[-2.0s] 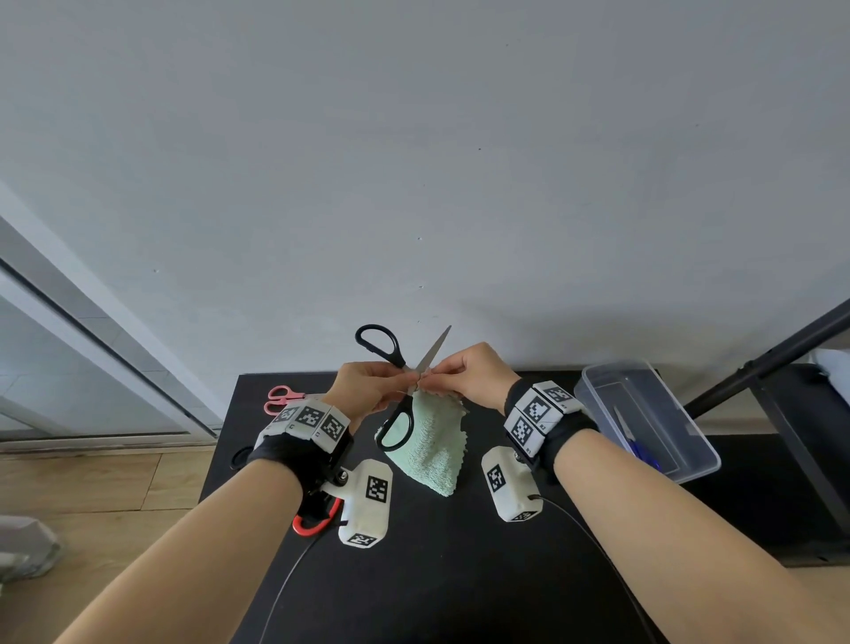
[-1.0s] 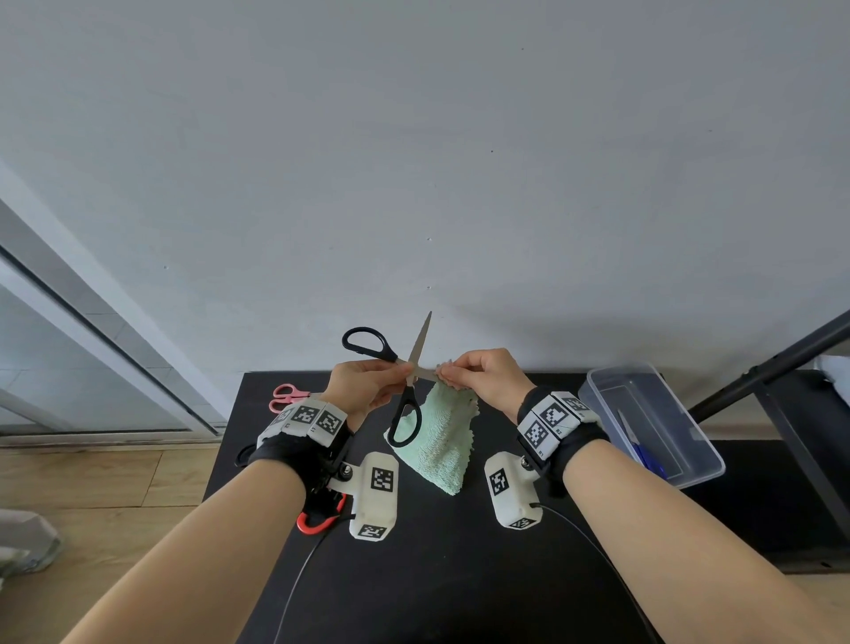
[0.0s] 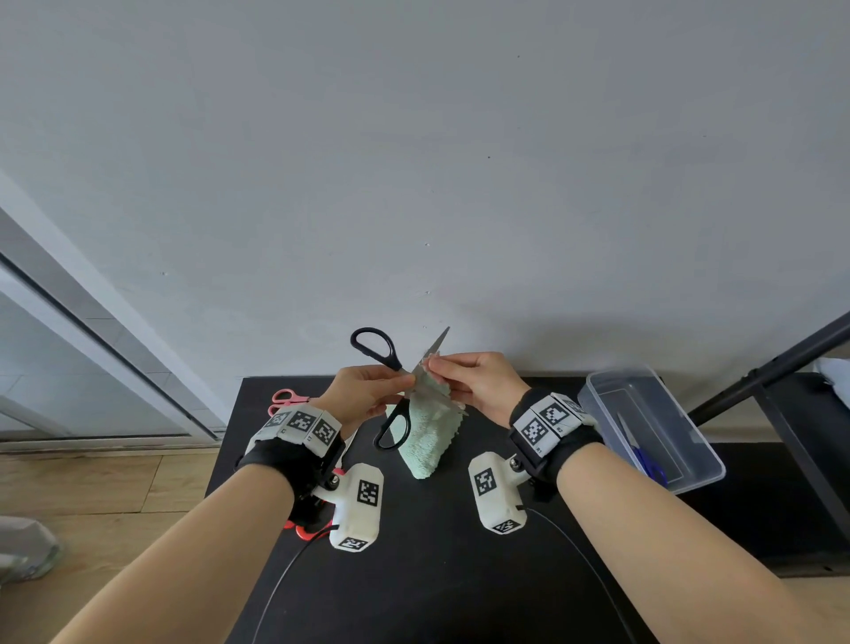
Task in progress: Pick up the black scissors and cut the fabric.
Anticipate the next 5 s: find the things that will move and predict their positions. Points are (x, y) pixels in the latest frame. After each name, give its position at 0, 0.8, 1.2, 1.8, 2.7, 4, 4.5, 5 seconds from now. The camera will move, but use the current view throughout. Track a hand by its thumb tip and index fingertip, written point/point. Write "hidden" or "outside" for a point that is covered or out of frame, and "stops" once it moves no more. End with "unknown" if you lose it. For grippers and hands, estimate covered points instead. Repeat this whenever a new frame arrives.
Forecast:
black-handled scissors: (405, 380) (404, 389) (402, 393) (389, 405) (397, 385) (365, 377) (364, 367) (373, 391)
light green cloth: (428, 428) (418, 446) (416, 443) (443, 411) (413, 438) (418, 427) (438, 448) (438, 448)
left hand: (413, 379)/(412, 383) (415, 393)/(408, 398) (412, 397)/(406, 399) (398, 403)/(394, 408) (410, 391)/(405, 391) (369, 375)/(356, 364) (369, 365)/(355, 356) (355, 360)/(362, 374)
right hand: (430, 364)/(425, 363) (416, 379)/(421, 389) (420, 377)/(421, 384) (454, 362)/(451, 362) (413, 377)/(416, 385) (431, 407)/(434, 396) (395, 416)/(395, 417) (378, 414)/(375, 412)

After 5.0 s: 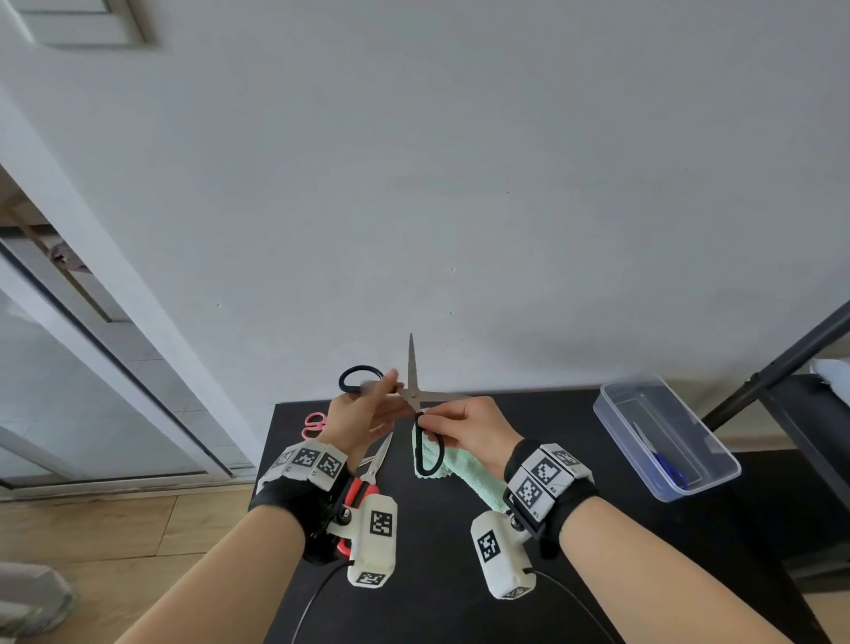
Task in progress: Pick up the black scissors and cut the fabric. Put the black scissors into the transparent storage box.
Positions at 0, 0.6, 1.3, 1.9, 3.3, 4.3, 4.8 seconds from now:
black-handled scissors: (413, 401) (424, 401) (439, 416) (522, 423) (664, 449) stops
left hand: (396, 373)/(401, 387) (380, 403)/(389, 406) (418, 437)/(430, 429) (503, 426)/(507, 431) (626, 448)/(628, 455) (441, 453)/(456, 457) (313, 500)/(328, 503)
right hand: (420, 421)/(416, 420) (429, 422)/(426, 420) (445, 419)/(442, 417) (520, 441)/(522, 421) (672, 462)/(675, 459) (521, 444)/(519, 439) (400, 481)/(402, 475)

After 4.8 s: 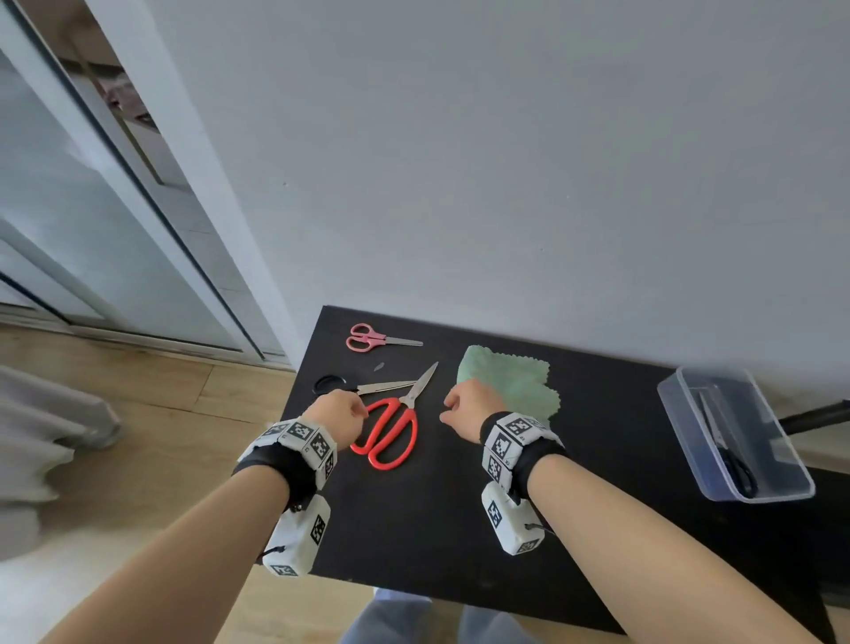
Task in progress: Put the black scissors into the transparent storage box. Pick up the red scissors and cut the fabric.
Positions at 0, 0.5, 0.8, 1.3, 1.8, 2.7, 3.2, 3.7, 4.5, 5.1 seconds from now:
large red-handled scissors: (402, 409) (402, 409) (401, 410) (422, 416) (470, 359) (527, 322) (528, 327) (509, 341) (480, 389) (485, 389)
left hand: (355, 411)/(368, 417) (344, 430)/(353, 425) (356, 437)/(359, 423) (378, 447)/(386, 439) (418, 386)/(432, 368) (454, 304)/(450, 311) (472, 296)/(474, 305) (515, 335)/(509, 331) (483, 382)/(479, 381) (488, 382)/(484, 379)
right hand: (444, 414)/(446, 408) (413, 426)/(422, 415) (418, 423)/(422, 423) (436, 435)/(438, 428) (476, 382)/(469, 373) (537, 353)/(527, 344) (535, 360)/(524, 352) (520, 372)/(509, 363) (557, 427)/(577, 445) (562, 442)/(558, 442)

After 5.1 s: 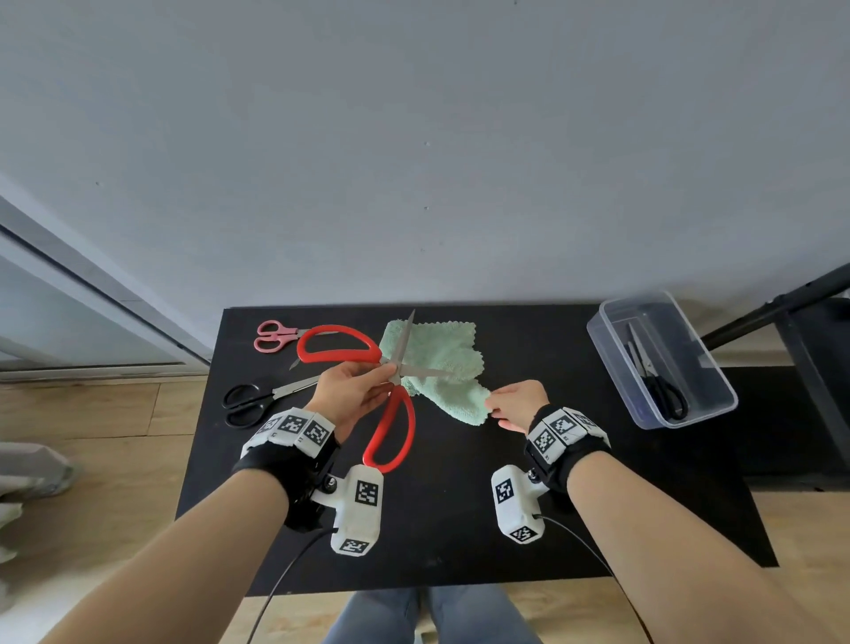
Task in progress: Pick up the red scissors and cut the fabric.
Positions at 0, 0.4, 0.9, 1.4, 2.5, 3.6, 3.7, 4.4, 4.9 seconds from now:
light green cloth: (444, 367) (435, 352) (424, 358) (418, 367) (410, 373) (423, 389) (416, 385) (390, 350) (407, 352)
large red-handled scissors: (390, 373) (395, 338) (393, 307) (394, 312) (387, 305) (352, 289) (363, 293) (387, 293) (378, 299)
left hand: (394, 365)/(392, 362) (405, 333)/(398, 326) (404, 304)/(395, 299) (402, 306)/(395, 302) (396, 301)/(389, 295) (354, 281)/(351, 279) (362, 287)/(362, 284) (387, 289)/(391, 290) (377, 293)/(375, 294)
right hand: (491, 406)/(488, 406) (476, 320)/(467, 324) (419, 299)/(418, 304) (406, 313)/(407, 315) (408, 305)/(407, 301) (443, 315)/(441, 317) (427, 312)/(424, 315) (401, 296)/(403, 288) (418, 295)/(421, 292)

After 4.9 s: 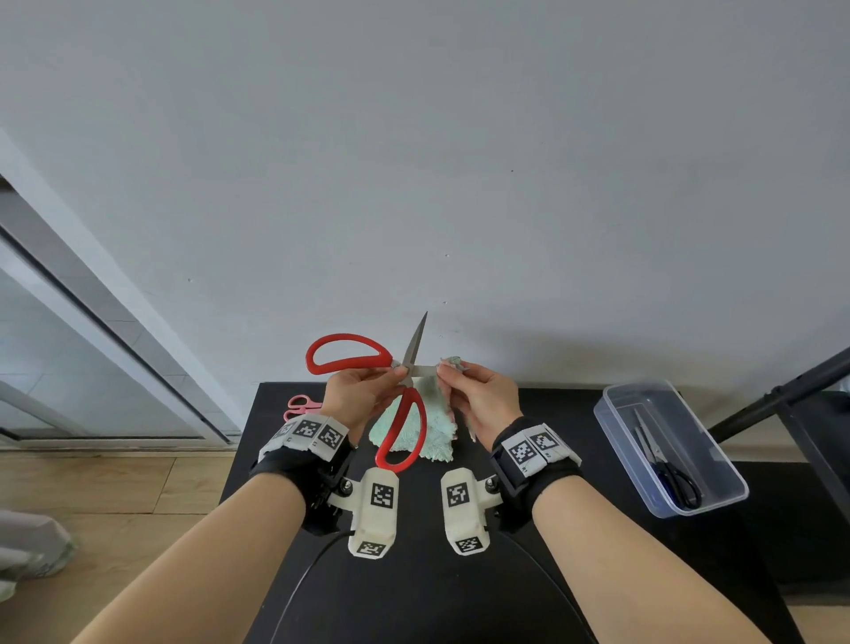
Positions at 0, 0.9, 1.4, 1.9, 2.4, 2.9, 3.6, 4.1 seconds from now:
light green cloth: (428, 422) (421, 432) (409, 429) (415, 425) (449, 416) (433, 433) (431, 440) (442, 434)
large red-handled scissors: (404, 374) (407, 372) (410, 379) (412, 372) (377, 378) (403, 385) (418, 393) (405, 400)
left hand: (403, 369)/(401, 371) (405, 365)/(405, 366) (411, 377)/(410, 377) (410, 368)/(410, 370) (380, 376)/(377, 372) (408, 382)/(404, 374) (425, 394)/(422, 387) (410, 402)/(406, 399)
right hand: (438, 373)/(441, 370) (431, 375)/(435, 372) (422, 378)/(430, 374) (430, 369)/(427, 373) (475, 371)/(471, 369) (437, 387)/(435, 379) (429, 384)/(430, 381) (464, 373)/(464, 379)

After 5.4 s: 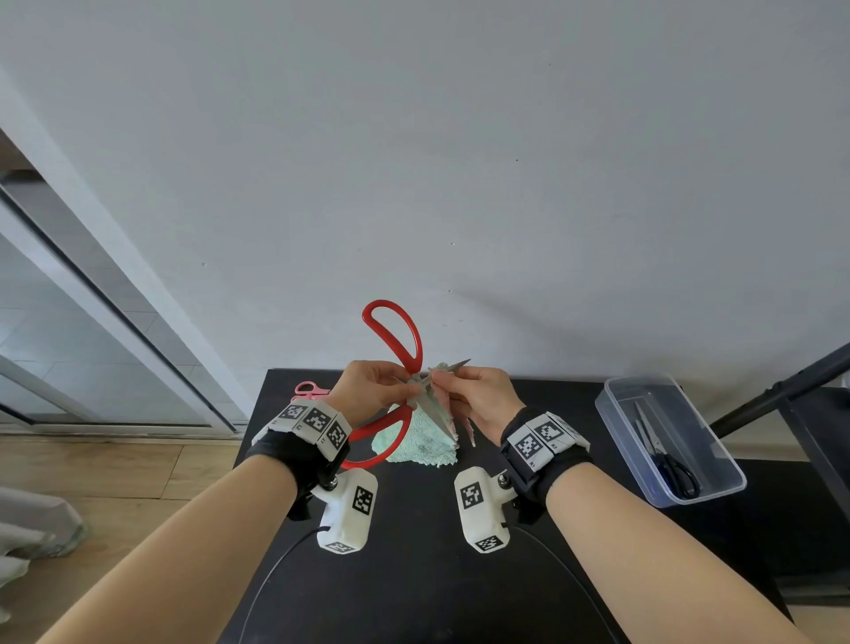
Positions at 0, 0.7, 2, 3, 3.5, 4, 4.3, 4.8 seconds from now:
light green cloth: (422, 436) (442, 423) (446, 422) (448, 436) (450, 440) (459, 445) (457, 449) (455, 456)
large red-handled scissors: (414, 385) (400, 408) (401, 396) (418, 396) (419, 399) (399, 406) (390, 411) (395, 434)
left hand: (420, 388)/(416, 387) (406, 412)/(404, 407) (405, 400)/(399, 394) (423, 404)/(418, 401) (424, 400)/(419, 397) (403, 405)/(399, 404) (399, 410)/(396, 408) (401, 434)/(399, 433)
right hand: (432, 374)/(429, 377) (434, 385)/(437, 376) (449, 393)/(451, 390) (425, 402)/(427, 397) (444, 401)/(446, 399) (469, 409)/(470, 405) (468, 426)/(471, 424) (471, 450)/(477, 444)

